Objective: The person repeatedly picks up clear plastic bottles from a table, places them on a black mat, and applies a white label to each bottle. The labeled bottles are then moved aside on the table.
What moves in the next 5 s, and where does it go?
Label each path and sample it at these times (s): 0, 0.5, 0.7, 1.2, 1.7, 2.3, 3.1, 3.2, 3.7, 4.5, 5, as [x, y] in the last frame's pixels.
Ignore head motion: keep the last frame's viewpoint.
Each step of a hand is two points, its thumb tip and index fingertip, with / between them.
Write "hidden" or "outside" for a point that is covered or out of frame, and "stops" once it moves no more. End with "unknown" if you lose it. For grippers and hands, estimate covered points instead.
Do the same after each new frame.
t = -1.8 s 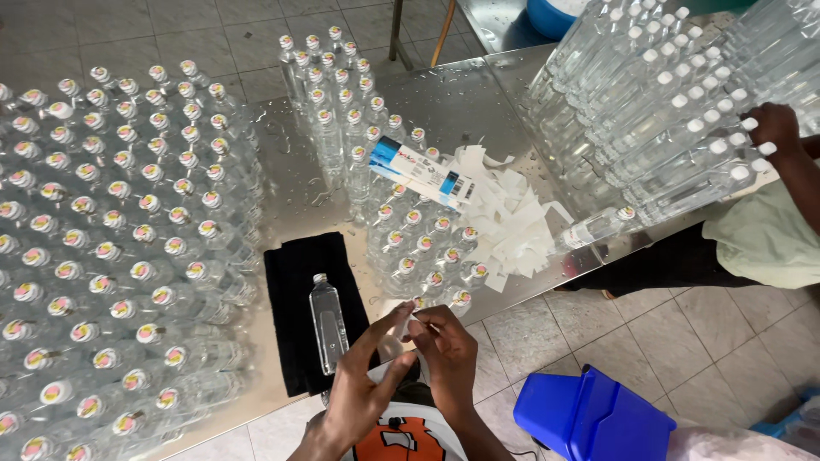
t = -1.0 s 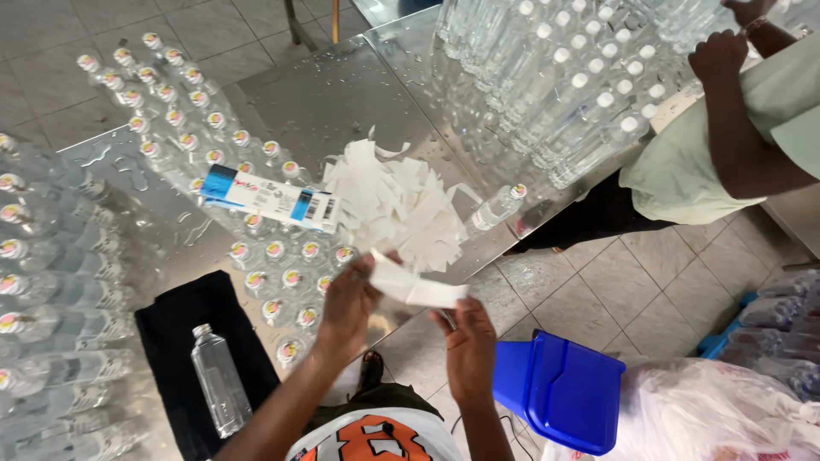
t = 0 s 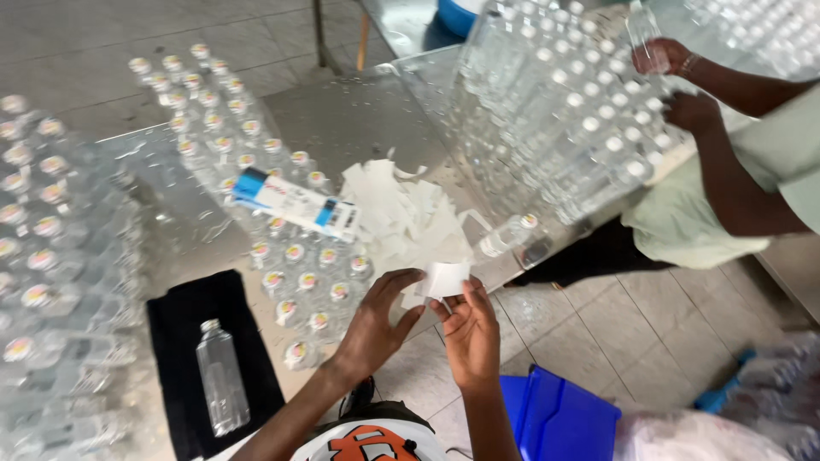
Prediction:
clear plastic bottle: [222, 378] [222, 378] [222, 378] [222, 378] [222, 378] [222, 378] [222, 378] [222, 378] [222, 378] [220, 366] [214, 359]
white and blue label: [446, 280] [244, 315] [204, 335] [223, 379] [245, 392] [244, 396] [247, 397] [245, 396] [227, 397] [217, 389] [216, 384]
left hand: [419, 305]/[420, 275] [246, 342]/[245, 343] [188, 359]/[195, 364] [199, 395]/[212, 404] [225, 400]/[227, 413] [225, 401]/[225, 415] [230, 400]/[233, 415] [232, 400]/[234, 414] [222, 399]/[227, 408] [199, 402]/[182, 396] [233, 407]/[190, 383]
right hand: [467, 287]/[465, 284] [240, 374]/[232, 348] [230, 381]/[227, 372] [264, 373]/[269, 377] [280, 386]/[282, 393] [279, 391]/[282, 399] [274, 393]/[276, 403] [272, 393]/[272, 404] [264, 393]/[266, 375] [226, 369]/[241, 363] [225, 377]/[229, 339]

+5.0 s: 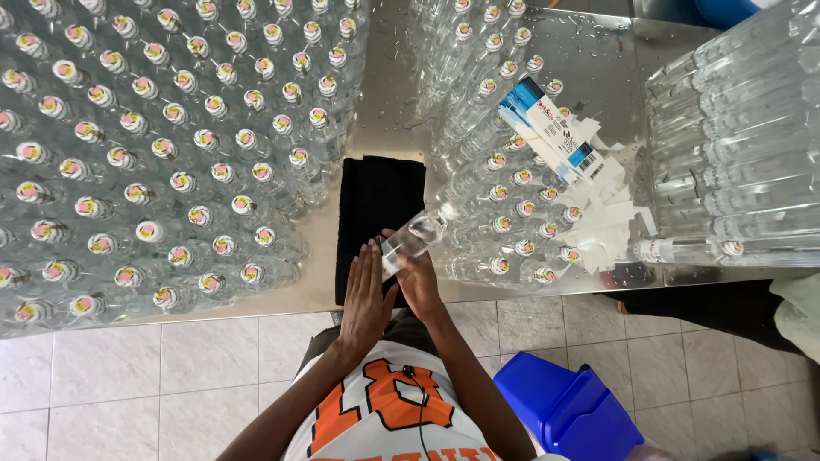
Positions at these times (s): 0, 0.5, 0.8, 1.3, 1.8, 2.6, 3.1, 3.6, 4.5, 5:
clear plastic bottle: [413, 238] [391, 251] [331, 219] [307, 210] stops
clear plastic bottle: hidden hidden hidden hidden hidden [428, 74] [397, 210] [401, 237] [397, 246] [397, 246]
white and blue label: [389, 257] [368, 265] hidden hidden hidden hidden hidden hidden hidden hidden
white and blue label: hidden hidden hidden hidden hidden [547, 126] [536, 192] [488, 263] [423, 262] [408, 256]
left hand: [399, 283]/[378, 248] [383, 278]/[359, 243] [338, 285]/[328, 263] [348, 258]/[367, 241] [444, 140]/[444, 109] [439, 83]/[407, 52] [403, 200]/[367, 175] [410, 250]/[389, 222] [388, 224]/[393, 221] [388, 252]/[396, 247]
right hand: [397, 255]/[403, 224] [379, 273]/[391, 235] [320, 235]/[342, 202] [359, 253]/[371, 207] [505, 222]/[485, 202] [567, 152]/[568, 142] [563, 227]/[568, 218] [508, 293]/[508, 280] [440, 279]/[441, 265] [396, 266]/[407, 239]

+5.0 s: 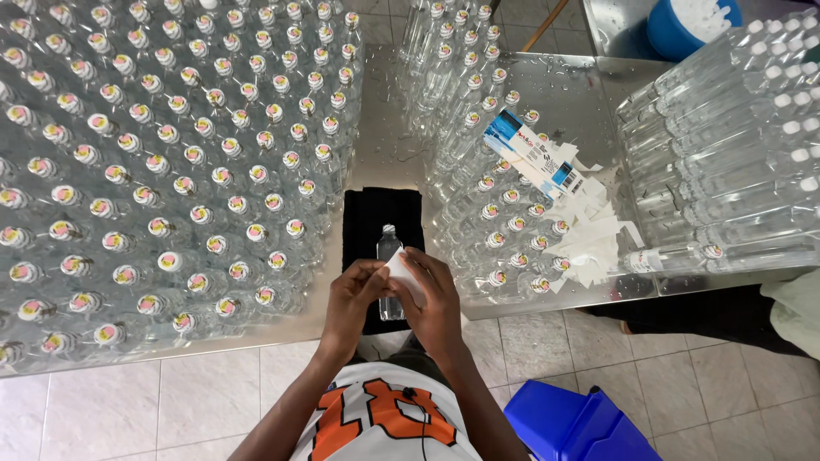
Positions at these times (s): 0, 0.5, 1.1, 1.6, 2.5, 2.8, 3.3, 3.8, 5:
white and blue label: [404, 271] [397, 281] [413, 298] [427, 289] [464, 252] [489, 268] [540, 264] [641, 286] [680, 293]
white backing paper strip: hidden hidden hidden hidden hidden [492, 292] [539, 282] hidden hidden
left hand: [384, 268]/[391, 265] [385, 280]/[394, 278] [400, 286]/[404, 280] [419, 278]/[423, 275] [443, 245]/[440, 239] [489, 257]/[496, 244] [529, 270]/[526, 253] [650, 290]/[644, 277] [626, 262]/[638, 250]
right hand: [392, 281]/[401, 254] [395, 286]/[400, 266] [415, 282]/[412, 271] [431, 280]/[429, 271] [549, 305]/[547, 321] [527, 266]/[522, 254] [566, 274]/[561, 267] [642, 301]/[636, 293] [708, 316]/[698, 309]

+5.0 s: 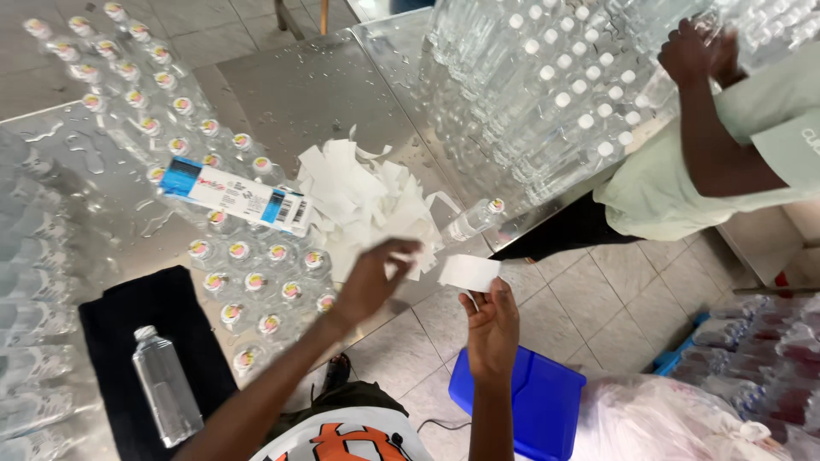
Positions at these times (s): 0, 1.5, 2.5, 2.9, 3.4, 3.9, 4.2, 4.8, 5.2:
clear plastic bottle: [167, 387] [167, 387] [167, 387] [167, 387] [167, 387] [152, 376] [158, 373] [154, 393] [103, 432]
white and blue label: [469, 273] [181, 401] [193, 401] [193, 402] [200, 400] [176, 400] [169, 402] [155, 416] hidden
left hand: [410, 261]/[417, 242] [153, 419]/[156, 425] [160, 417]/[166, 421] [165, 416]/[168, 419] [185, 406]/[188, 409] [175, 403]/[179, 405] [165, 399]/[162, 397] [182, 419]/[140, 397] [163, 443]/[98, 429]
right hand: [497, 288]/[491, 281] [214, 391]/[220, 396] [224, 391]/[229, 394] [221, 392]/[227, 397] [226, 393]/[230, 388] [187, 390]/[208, 368] [151, 386]/[205, 354] [137, 439]/[144, 377] [113, 447]/[126, 388]

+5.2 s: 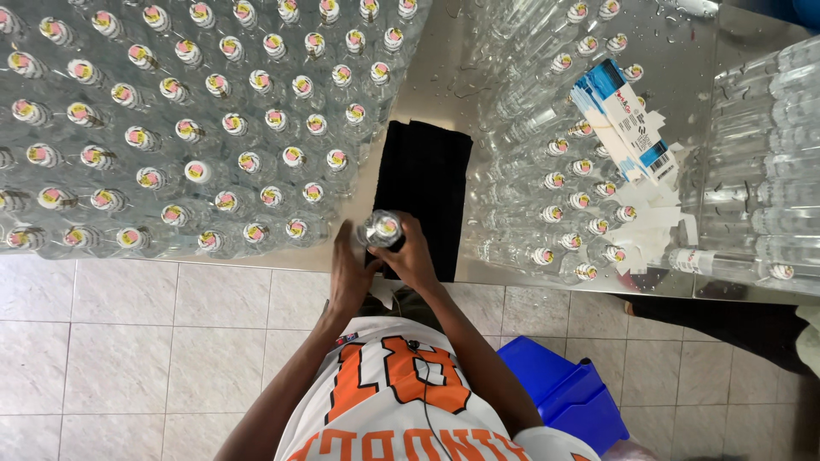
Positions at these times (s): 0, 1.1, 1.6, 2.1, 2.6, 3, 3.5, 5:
clear plastic bottle: [381, 232] [368, 204] stops
clear plastic bottle: hidden outside outside [522, 31] [459, 192] [450, 192] [425, 222] [440, 223]
white and blue label: hidden hidden [609, 113] [630, 107] [616, 227] [579, 254] [476, 248] [472, 260]
left hand: [381, 262]/[353, 222] [490, 178]/[493, 131] [500, 22]/outside [517, 45]/[491, 8] [454, 205]/[439, 169] [454, 185]/[424, 152] [439, 194]/[416, 185] [456, 235]/[466, 238]
right hand: [370, 244]/[392, 208] [520, 218]/[504, 193] [600, 154]/[610, 134] [641, 154]/[643, 143] [631, 256]/[635, 245] [592, 286]/[599, 277] [496, 271]/[497, 260] [471, 242]/[476, 225]

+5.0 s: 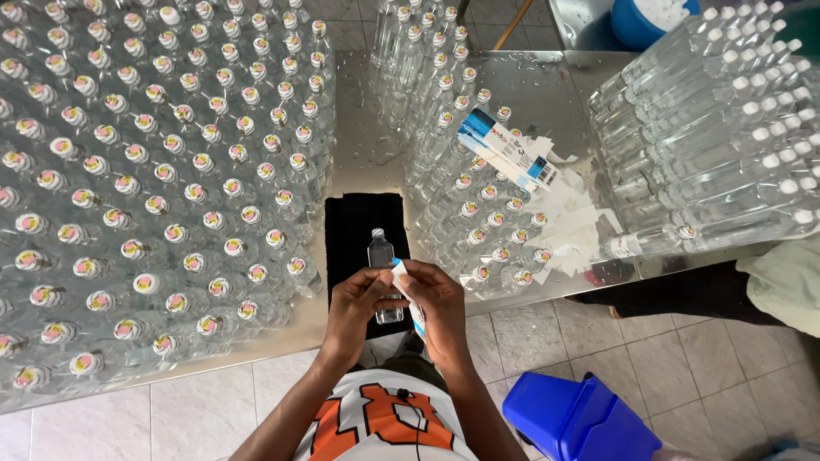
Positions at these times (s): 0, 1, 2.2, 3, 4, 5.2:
white and blue label: [409, 292] [424, 305] [624, 272] [629, 248] [381, 284] [378, 303]
white backing paper strip: hidden [427, 282] [580, 219] hidden hidden hidden
left hand: [387, 273]/[399, 275] [412, 272]/[408, 262] [573, 194]/[580, 199] [609, 259]/[619, 241] [362, 286]/[362, 289] [358, 308]/[354, 307]
right hand: [402, 276]/[404, 261] [447, 286]/[443, 284] [646, 321]/[643, 315] [646, 264]/[639, 255] [413, 288]/[412, 290] [407, 298]/[406, 302]

